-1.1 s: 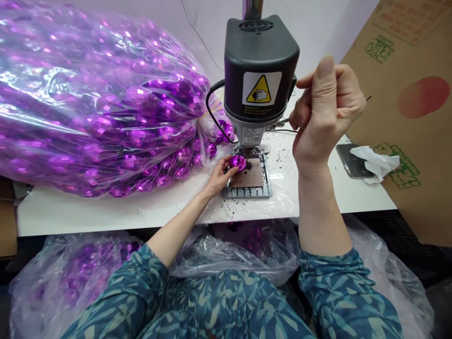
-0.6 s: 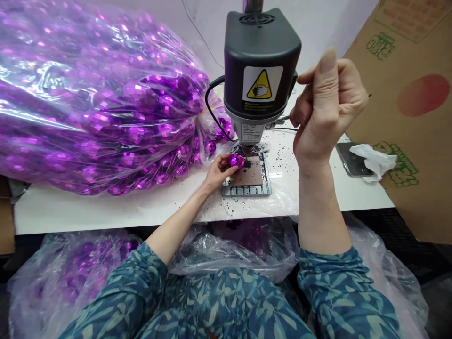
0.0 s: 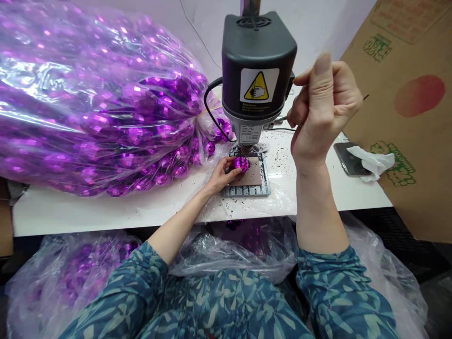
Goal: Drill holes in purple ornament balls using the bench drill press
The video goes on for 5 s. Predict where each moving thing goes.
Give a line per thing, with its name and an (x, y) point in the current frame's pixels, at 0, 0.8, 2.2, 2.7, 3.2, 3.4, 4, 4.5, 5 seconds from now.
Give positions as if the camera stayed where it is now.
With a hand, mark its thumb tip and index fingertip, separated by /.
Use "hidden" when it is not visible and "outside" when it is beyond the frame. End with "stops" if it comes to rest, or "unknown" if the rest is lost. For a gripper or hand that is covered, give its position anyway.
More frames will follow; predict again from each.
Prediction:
purple ornament ball: (242, 165) (245, 166) (246, 208) hidden hidden hidden hidden hidden hidden
purple ornament ball: (210, 148) (210, 148) (210, 148) (220, 157) (230, 167) (232, 166) (240, 165) (246, 167) (246, 167)
left hand: (242, 168)/(237, 159) (251, 175)/(242, 162) (251, 220)/(249, 201) (216, 153)/(221, 150) (226, 160)/(230, 155) (228, 156)/(234, 160) (242, 170)/(238, 158) (250, 174)/(246, 159) (250, 174)/(245, 159)
right hand: (347, 52)/(299, 91) (336, 71)/(294, 106) (345, 28)/(295, 79) (343, 31)/(300, 80) (340, 38)/(300, 81) (331, 41)/(299, 81) (330, 47)/(299, 85) (332, 54)/(296, 90) (315, 117)/(292, 125)

